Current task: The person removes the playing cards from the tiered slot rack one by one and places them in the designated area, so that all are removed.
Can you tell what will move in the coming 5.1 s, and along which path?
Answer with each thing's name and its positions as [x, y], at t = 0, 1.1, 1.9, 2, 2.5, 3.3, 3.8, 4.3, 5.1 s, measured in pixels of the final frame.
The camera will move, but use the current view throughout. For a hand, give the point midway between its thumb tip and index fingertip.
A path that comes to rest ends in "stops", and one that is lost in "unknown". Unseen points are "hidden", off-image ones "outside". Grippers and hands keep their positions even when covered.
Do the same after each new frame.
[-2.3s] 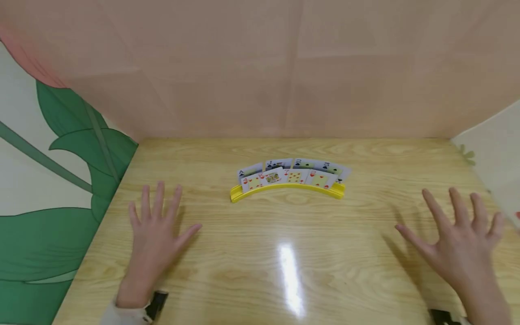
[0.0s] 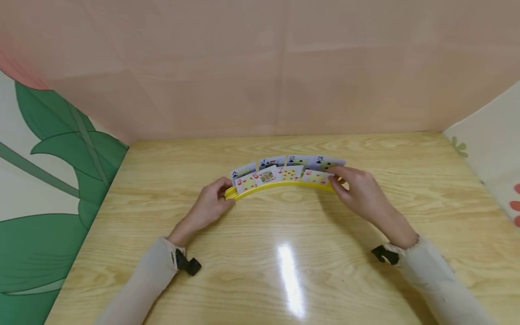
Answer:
two of hearts playing card: [318, 178] [333, 167] [359, 155] [359, 153] [367, 140] [348, 154] [349, 159] stops
right hand: [339, 178] [359, 161] [384, 149] [384, 144] [384, 128] [363, 154] [361, 161] stops

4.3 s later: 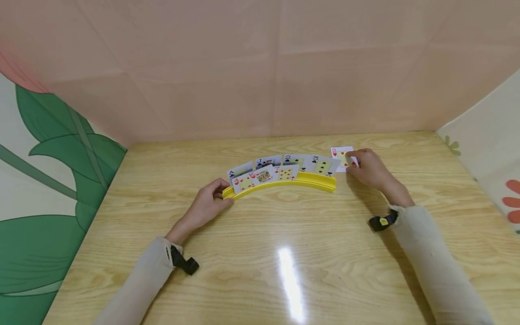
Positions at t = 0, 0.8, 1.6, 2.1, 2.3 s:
right hand: [357, 161] [358, 159] [355, 150] [344, 147] [338, 145]

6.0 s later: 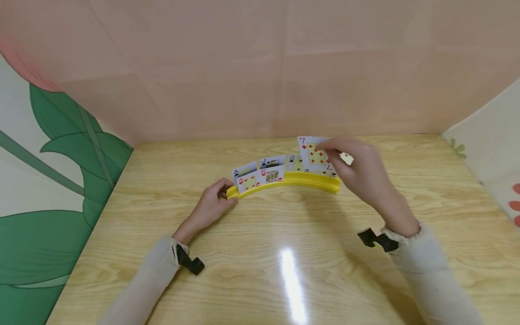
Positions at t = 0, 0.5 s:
seven of diamonds playing card: [317, 155] [335, 140]
right hand: [333, 150] [356, 134]

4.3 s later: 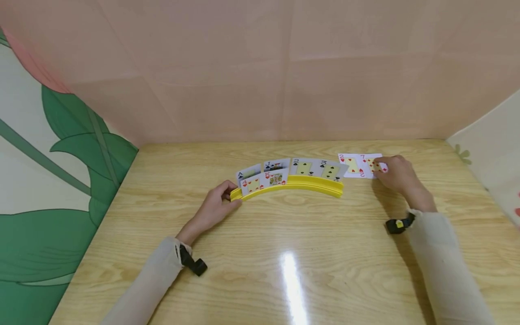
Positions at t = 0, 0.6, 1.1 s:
right hand: [385, 166] [384, 165] [380, 156]

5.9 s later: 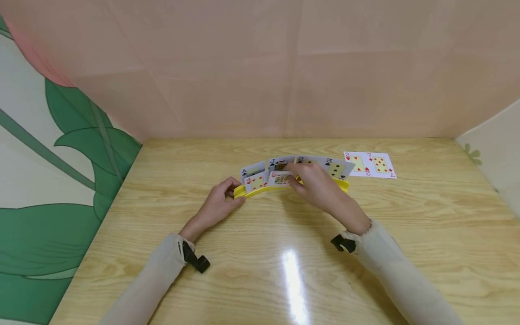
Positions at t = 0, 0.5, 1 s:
king of hearts playing card: [281, 179] [286, 177] [306, 172]
right hand: [294, 177] [296, 173] [321, 168]

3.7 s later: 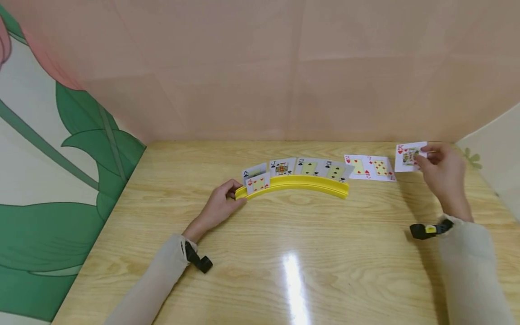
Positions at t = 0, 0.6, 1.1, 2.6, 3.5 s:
king of hearts playing card: [411, 157] [407, 168] [404, 169] stops
right hand: [430, 154] [421, 166] [418, 169] [413, 163] [402, 148]

